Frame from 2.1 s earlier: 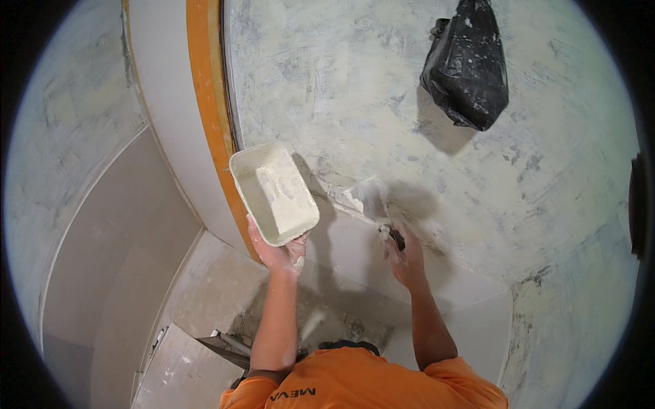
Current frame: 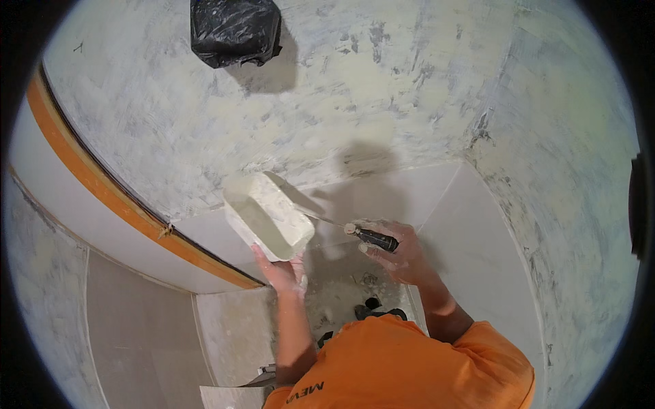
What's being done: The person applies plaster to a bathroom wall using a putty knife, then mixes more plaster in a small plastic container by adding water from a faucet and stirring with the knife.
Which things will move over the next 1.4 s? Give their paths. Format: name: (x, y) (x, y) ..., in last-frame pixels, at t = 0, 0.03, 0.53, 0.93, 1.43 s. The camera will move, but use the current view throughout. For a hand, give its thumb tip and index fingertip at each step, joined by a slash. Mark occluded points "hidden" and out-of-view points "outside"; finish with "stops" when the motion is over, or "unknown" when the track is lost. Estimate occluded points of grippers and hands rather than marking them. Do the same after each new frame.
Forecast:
white plastic plaster container: (268, 216) (273, 215) (334, 210) (366, 213) (339, 212)
putty knife with black and red handle: (346, 228) (346, 228) (373, 234) (423, 220) (410, 172)
left hand: (250, 245)/(265, 226) (254, 245)/(269, 226) (302, 232)/(322, 217) (331, 229)/(352, 216) (309, 233)/(330, 213)
right hand: (365, 249)/(358, 227) (367, 247)/(360, 223) (400, 253)/(385, 233) (438, 235)/(428, 229) (422, 190)/(420, 185)

